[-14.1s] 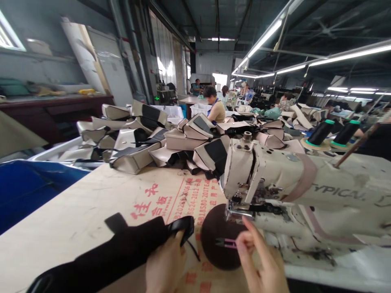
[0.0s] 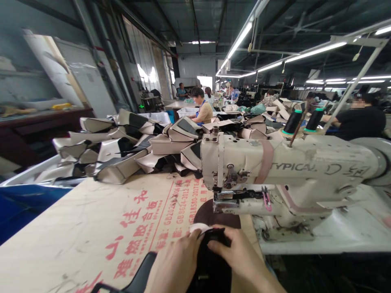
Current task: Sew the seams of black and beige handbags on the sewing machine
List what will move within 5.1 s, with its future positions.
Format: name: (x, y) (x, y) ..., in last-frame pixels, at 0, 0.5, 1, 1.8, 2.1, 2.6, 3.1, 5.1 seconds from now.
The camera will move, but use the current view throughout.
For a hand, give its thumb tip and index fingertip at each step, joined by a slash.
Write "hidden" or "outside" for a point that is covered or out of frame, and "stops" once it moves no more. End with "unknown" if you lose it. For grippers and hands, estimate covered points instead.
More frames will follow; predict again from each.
black and beige handbag: (209, 269) (203, 261) (202, 255) (204, 252) (203, 255) (201, 261) (201, 267) (188, 247)
left hand: (196, 238)/(202, 236) (213, 229)/(212, 233) (206, 229)/(200, 233) (195, 236)/(210, 225) (198, 233)/(209, 234) (200, 233)/(204, 236) (203, 235)/(201, 240) (200, 206)/(197, 218)
right hand: (210, 240)/(208, 231) (211, 239)/(207, 229) (208, 236)/(207, 237) (210, 231)/(210, 241) (207, 234)/(210, 244) (208, 235)/(206, 238) (210, 234)/(208, 237) (211, 218)/(209, 228)

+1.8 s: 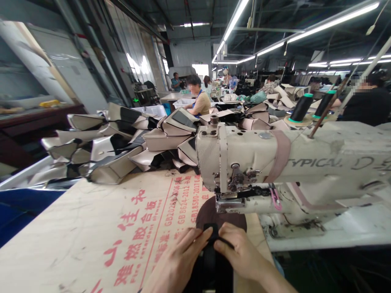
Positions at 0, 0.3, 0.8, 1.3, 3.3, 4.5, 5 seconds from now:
black and beige handbag: (208, 267) (207, 269) (205, 279) (205, 286) (189, 260) (180, 222) (181, 219)
left hand: (197, 247)/(214, 233) (201, 244)/(213, 243) (203, 244)/(208, 247) (206, 247)/(204, 253) (201, 211)/(198, 224) unknown
right hand: (214, 243)/(215, 252) (210, 245)/(215, 255) (212, 245)/(210, 248) (214, 244)/(212, 247) (214, 225)/(212, 236) (219, 204)/(210, 211) (218, 204)/(208, 214)

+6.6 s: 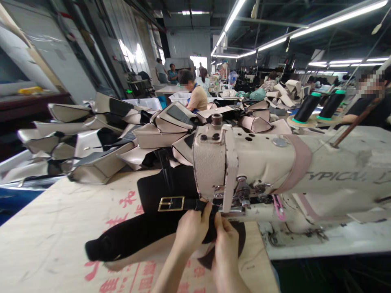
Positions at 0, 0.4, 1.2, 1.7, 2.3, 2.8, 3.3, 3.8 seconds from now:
right hand: (218, 213)/(209, 218) (217, 214)/(210, 219) (218, 213)/(214, 227) (217, 209)/(218, 228) (354, 244)/(358, 223) (366, 238)/(361, 221) (215, 216)/(215, 218) (217, 210)/(212, 220)

